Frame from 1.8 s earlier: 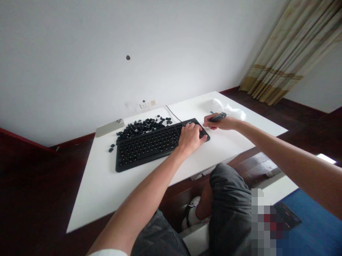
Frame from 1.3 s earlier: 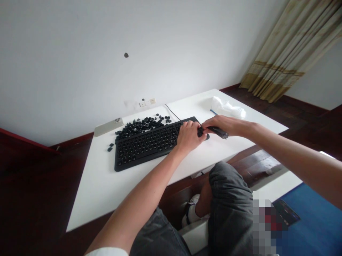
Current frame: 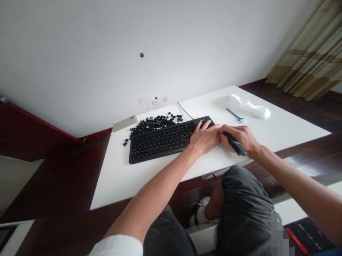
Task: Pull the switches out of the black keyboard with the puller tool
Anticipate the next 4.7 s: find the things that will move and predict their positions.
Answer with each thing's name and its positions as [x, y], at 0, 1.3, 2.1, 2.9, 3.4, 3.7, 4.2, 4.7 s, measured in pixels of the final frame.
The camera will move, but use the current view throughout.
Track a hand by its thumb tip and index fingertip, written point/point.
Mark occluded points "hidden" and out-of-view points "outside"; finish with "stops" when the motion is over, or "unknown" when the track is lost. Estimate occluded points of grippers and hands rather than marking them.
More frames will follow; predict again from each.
dark keycap and switch puller tool: [234, 144] [255, 124] [240, 128] [185, 116] [174, 119] [174, 121] [199, 96] [214, 103]
small black keycap: hidden [193, 115] [173, 113] [160, 111] [159, 110] [160, 111] [165, 116] hidden
left hand: [220, 135]/[225, 130] [195, 116]/[197, 113] [173, 116]/[175, 114] [163, 111]/[165, 111] [164, 110]/[165, 109] [164, 110]/[166, 109] [168, 116]/[170, 115] [183, 115]/[184, 117]
right hand: [222, 136]/[221, 136] [239, 117]/[229, 121] [224, 125]/[223, 126] [187, 118]/[180, 118] [174, 123]/[178, 123] [177, 122]/[177, 124] [193, 105]/[194, 107] [211, 117]/[213, 120]

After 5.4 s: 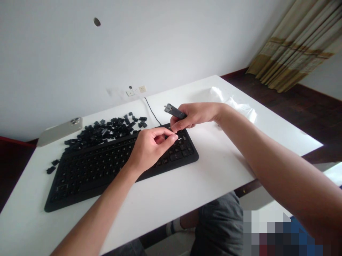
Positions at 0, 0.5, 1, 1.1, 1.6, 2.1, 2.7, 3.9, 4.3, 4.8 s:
dark keycap and switch puller tool: [176, 112] [177, 110] [189, 124] [187, 128] [184, 134] [183, 136] [205, 120] [197, 138] [196, 139] [194, 145]
left hand: [177, 136]/[175, 141] [174, 134]/[171, 140] [172, 133]/[171, 139] [172, 134]/[170, 139] [173, 140]/[170, 146] [173, 141]/[170, 148] [180, 144]/[179, 149] [189, 169]/[185, 126] stops
right hand: [172, 134]/[179, 133] [170, 129]/[175, 129] [186, 143]/[192, 137] [187, 147]/[193, 140] [186, 152]/[192, 144] [185, 151]/[191, 146] [191, 137]/[200, 134] [190, 150]/[193, 146] stops

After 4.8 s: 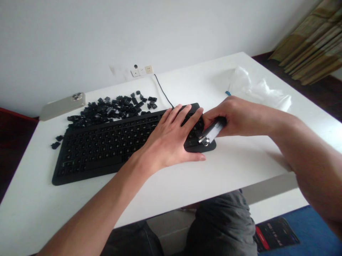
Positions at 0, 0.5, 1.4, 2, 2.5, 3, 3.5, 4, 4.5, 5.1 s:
dark keycap and switch puller tool: [213, 132] [214, 131] [264, 73] [250, 91] [250, 102] [264, 101] [246, 113] [237, 156] [245, 136] [259, 104]
left hand: [202, 158]/[204, 110] [202, 158]/[203, 110] [201, 155]/[203, 125] [205, 134]/[203, 127] [197, 121]/[195, 126] [188, 123]/[195, 121] stops
right hand: [208, 135]/[211, 132] [210, 134]/[217, 131] [223, 87]/[218, 107] [211, 120]/[206, 116] [210, 122]/[209, 121] [222, 125]/[220, 127] [216, 130]/[217, 135] [216, 133]/[221, 141] unknown

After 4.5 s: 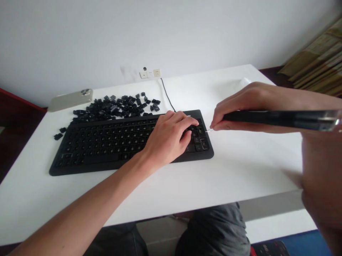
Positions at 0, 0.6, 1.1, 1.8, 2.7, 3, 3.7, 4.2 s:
dark keycap and switch puller tool: [244, 148] [259, 118] [237, 112] [238, 163] [230, 179] [247, 116] [224, 96] [229, 109]
left hand: [187, 130]/[197, 126] [188, 131]/[197, 127] [194, 131]/[197, 130] [196, 137]/[199, 139] [195, 138]/[199, 138] [194, 138]/[201, 136] [199, 139]/[202, 142] [162, 110]/[166, 111]

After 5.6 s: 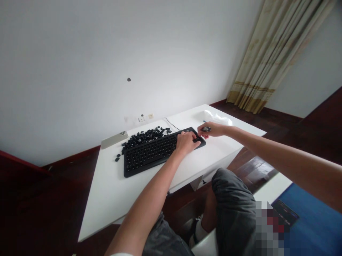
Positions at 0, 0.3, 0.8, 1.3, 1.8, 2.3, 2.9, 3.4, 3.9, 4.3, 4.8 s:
dark keycap and switch puller tool: [206, 129] [199, 130] [206, 128] [203, 137] [209, 147] [213, 148] [216, 150] [216, 138] [216, 134] [216, 135] [218, 133]
left hand: [200, 142]/[195, 139] [200, 141]/[194, 135] [200, 142]/[195, 138] [200, 142]/[194, 137] [200, 141]/[199, 134] [200, 141]/[204, 135] [202, 140]/[205, 136] [204, 138]/[203, 134] [181, 128]/[182, 123] [165, 131]/[165, 131] [198, 139]/[195, 140]
right hand: [199, 136]/[203, 137] [197, 134]/[199, 136] [197, 133]/[201, 136] [200, 138]/[198, 139] [199, 141]/[199, 142] [202, 142]/[200, 142] [205, 141]/[203, 143] [206, 132]/[205, 134] [206, 130]/[206, 132] [206, 130]/[206, 135] [206, 127]/[210, 134]

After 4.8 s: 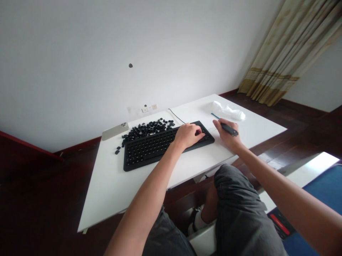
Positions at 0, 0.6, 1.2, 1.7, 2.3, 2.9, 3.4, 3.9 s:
dark keycap and switch puller tool: [228, 129] [216, 135] [216, 128] [210, 132] [212, 132] [219, 133] [219, 134] [207, 130]
left hand: [204, 135]/[200, 135] [207, 139]/[204, 138] [204, 140]/[205, 138] [204, 140]/[204, 138] [205, 140]/[204, 138] [208, 140]/[205, 138] [210, 143]/[204, 138] [209, 143]/[204, 137]
right hand: [213, 121]/[218, 129] [208, 126]/[214, 134] [210, 125]/[216, 131] [204, 126]/[212, 131] [207, 128]/[215, 131] [211, 128]/[217, 134] [212, 129]/[217, 135] [199, 125]/[207, 129]

